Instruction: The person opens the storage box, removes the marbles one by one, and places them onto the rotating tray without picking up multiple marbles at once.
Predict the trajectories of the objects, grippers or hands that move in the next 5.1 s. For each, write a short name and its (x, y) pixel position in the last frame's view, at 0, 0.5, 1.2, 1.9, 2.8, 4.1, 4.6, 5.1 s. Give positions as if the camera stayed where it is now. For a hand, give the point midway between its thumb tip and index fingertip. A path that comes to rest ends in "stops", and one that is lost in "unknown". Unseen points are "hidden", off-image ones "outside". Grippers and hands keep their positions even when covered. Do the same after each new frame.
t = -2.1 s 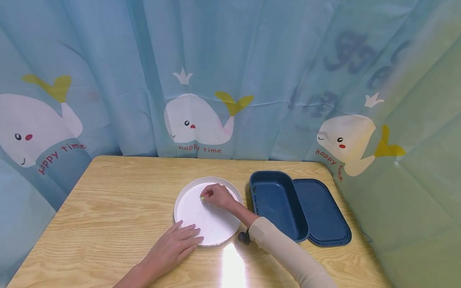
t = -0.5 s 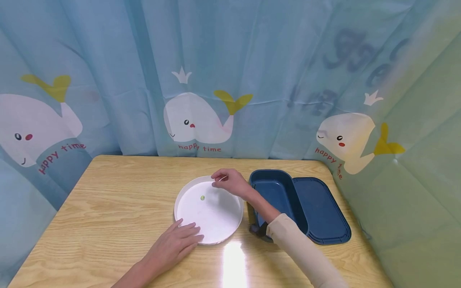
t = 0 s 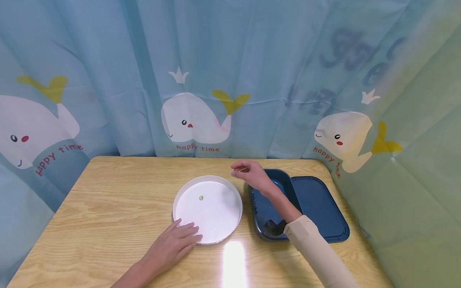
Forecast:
left hand: (197, 242) (198, 240) (198, 237) (199, 234) stops
right hand: (231, 171) (248, 170) (256, 178) (256, 185) (255, 185) (256, 184) (259, 182) (256, 176)

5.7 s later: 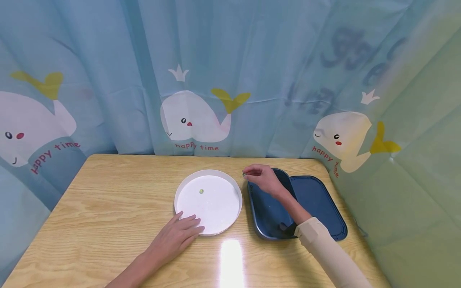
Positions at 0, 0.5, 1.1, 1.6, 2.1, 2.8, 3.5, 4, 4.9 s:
blue-green glass marble: (244, 175) (233, 175) (218, 181) (211, 187) (209, 190) stops
right hand: (243, 175) (232, 176) (217, 182) (210, 188) (209, 191) (208, 193) (208, 192) (215, 179) (248, 172)

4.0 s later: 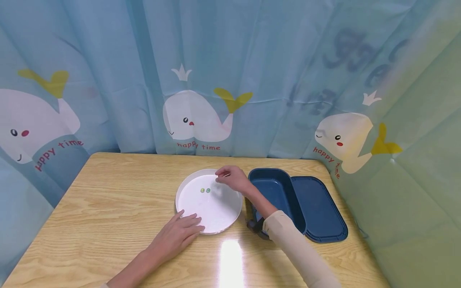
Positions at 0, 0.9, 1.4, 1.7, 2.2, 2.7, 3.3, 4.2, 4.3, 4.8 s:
red glass marble: hidden hidden hidden hidden hidden hidden (254, 186) (255, 185) (255, 184) (257, 176)
right hand: (216, 178) (249, 171) (257, 179) (258, 182) (257, 185) (254, 186) (253, 186) (255, 185) (256, 184) (257, 177)

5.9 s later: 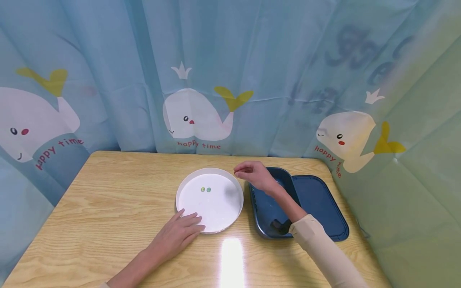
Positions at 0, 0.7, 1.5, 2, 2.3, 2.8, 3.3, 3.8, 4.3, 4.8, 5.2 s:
red glass marble: (235, 173) (218, 182) (214, 186) stops
right hand: (235, 173) (217, 182) (213, 187) (213, 187) (213, 188) (212, 188) (212, 187) (218, 178) (233, 171) (251, 171) (258, 176)

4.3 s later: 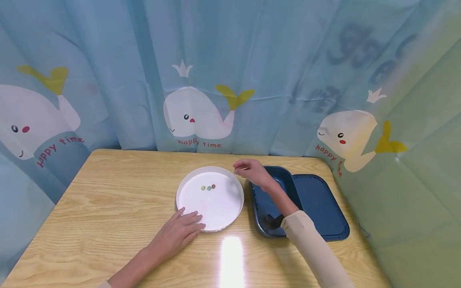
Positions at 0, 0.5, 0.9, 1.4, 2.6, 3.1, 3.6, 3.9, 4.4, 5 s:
yellow-green glass marble: hidden hidden hidden hidden hidden (255, 187) (256, 183) (257, 180) (261, 172) (250, 167)
right hand: (234, 170) (252, 170) (259, 175) (260, 183) (254, 187) (254, 187) (256, 184) (257, 180) (261, 172) (250, 168)

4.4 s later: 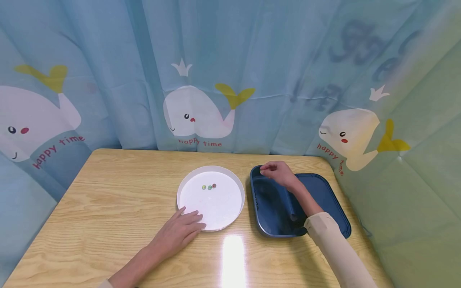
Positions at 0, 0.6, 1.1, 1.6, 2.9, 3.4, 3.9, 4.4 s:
yellow-green glass marble: (261, 171) (250, 167) (239, 170) (229, 174) (213, 190) stops
right hand: (261, 171) (251, 167) (238, 171) (228, 175) (212, 192) stops

